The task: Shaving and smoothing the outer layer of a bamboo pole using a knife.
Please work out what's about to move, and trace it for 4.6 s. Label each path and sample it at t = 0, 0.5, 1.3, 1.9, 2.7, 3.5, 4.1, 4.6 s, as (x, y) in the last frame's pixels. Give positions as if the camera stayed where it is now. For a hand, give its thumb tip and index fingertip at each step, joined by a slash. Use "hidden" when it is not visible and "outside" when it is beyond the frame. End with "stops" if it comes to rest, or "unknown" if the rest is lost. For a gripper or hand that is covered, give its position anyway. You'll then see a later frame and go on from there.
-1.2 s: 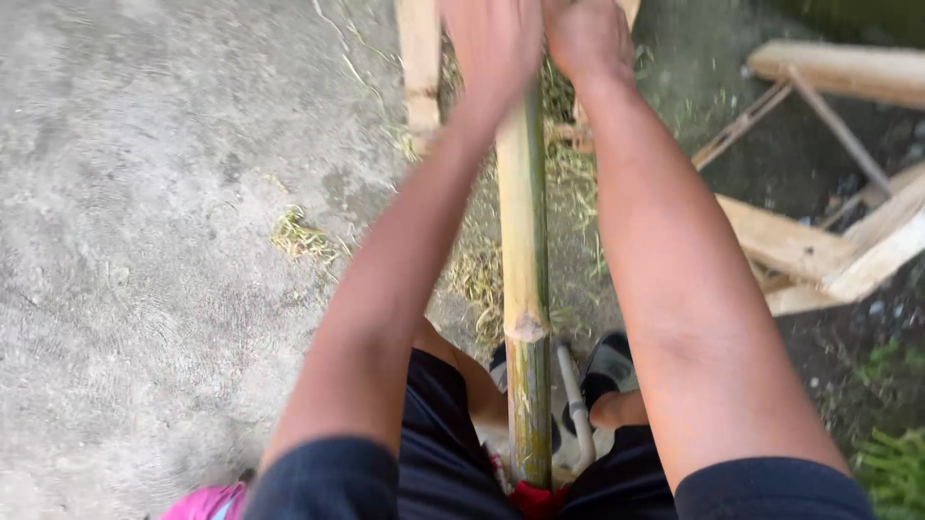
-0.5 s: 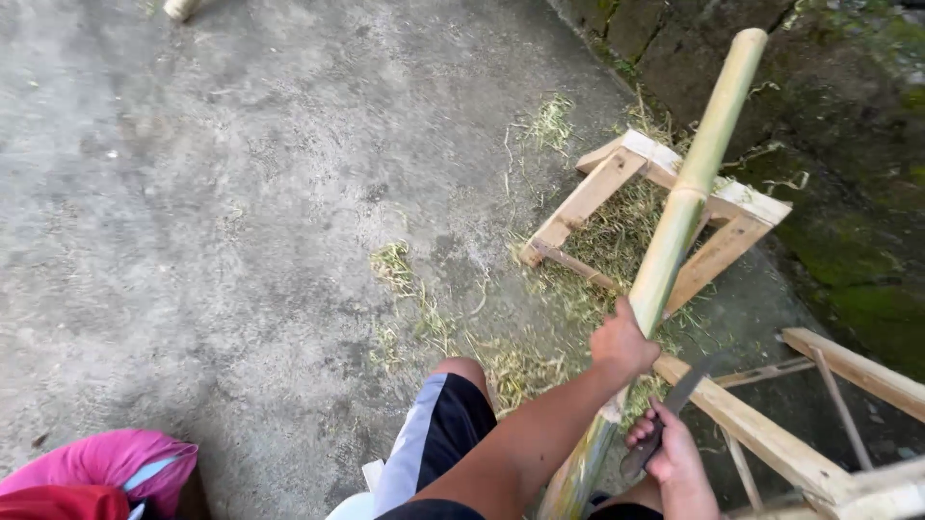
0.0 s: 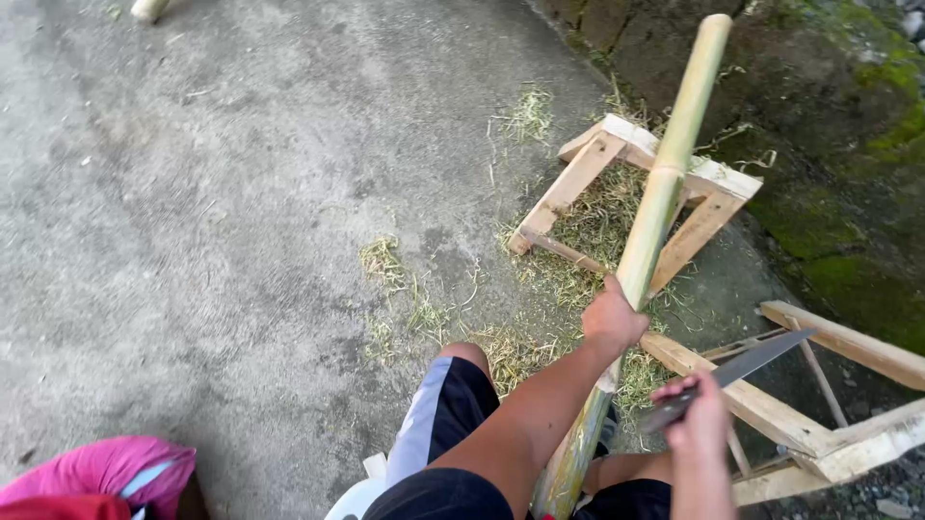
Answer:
partly shaved green bamboo pole: (642, 248) (632, 254) (641, 252) (650, 257) (653, 258) (654, 265) (648, 270) (646, 273)
long steel knife: (723, 376) (659, 364) (690, 346) (704, 317) (739, 339) (715, 317) (685, 299) (636, 376)
left hand: (639, 323)/(608, 286) (644, 306)/(600, 279) (655, 309)/(621, 287) (660, 324)/(620, 307) (648, 349)/(612, 322) (653, 352)/(612, 338) (628, 401)/(591, 369) (565, 343)/(578, 362)
right hand: (700, 367)/(692, 384) (643, 355)/(640, 368) (665, 341)/(657, 358) (678, 321)/(672, 339) (709, 337)/(705, 349) (694, 322)/(692, 345) (671, 321)/(673, 344) (638, 401)/(646, 414)

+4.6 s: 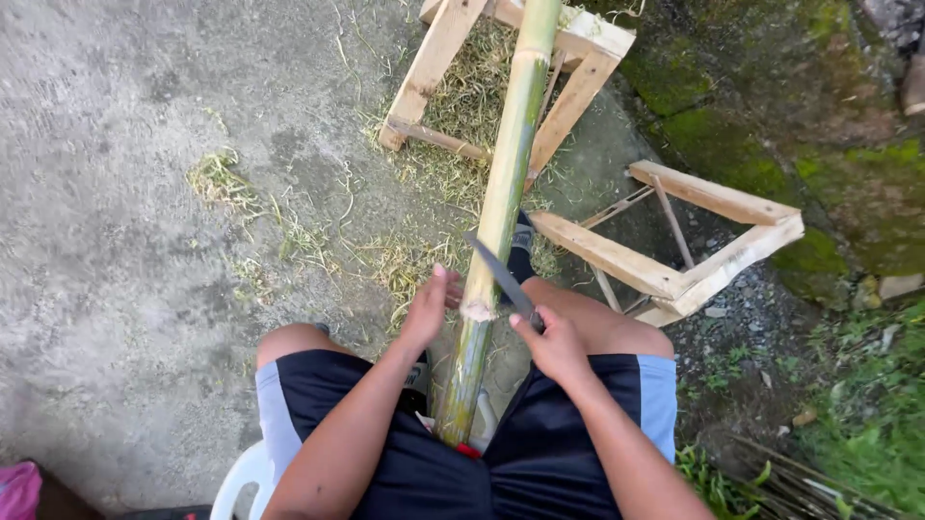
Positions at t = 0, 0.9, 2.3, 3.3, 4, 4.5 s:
long steel knife: (513, 289) (500, 287) (495, 303) (499, 307) (499, 313) (500, 302)
left hand: (438, 269)/(460, 278) (422, 261)/(442, 260) (399, 250)/(422, 266) (496, 255)/(487, 245) stops
right hand: (516, 315)/(525, 324) (497, 305)/(514, 321) (485, 317)/(513, 324) (478, 317)/(511, 327) (479, 327)/(515, 335) (478, 319)/(511, 327)

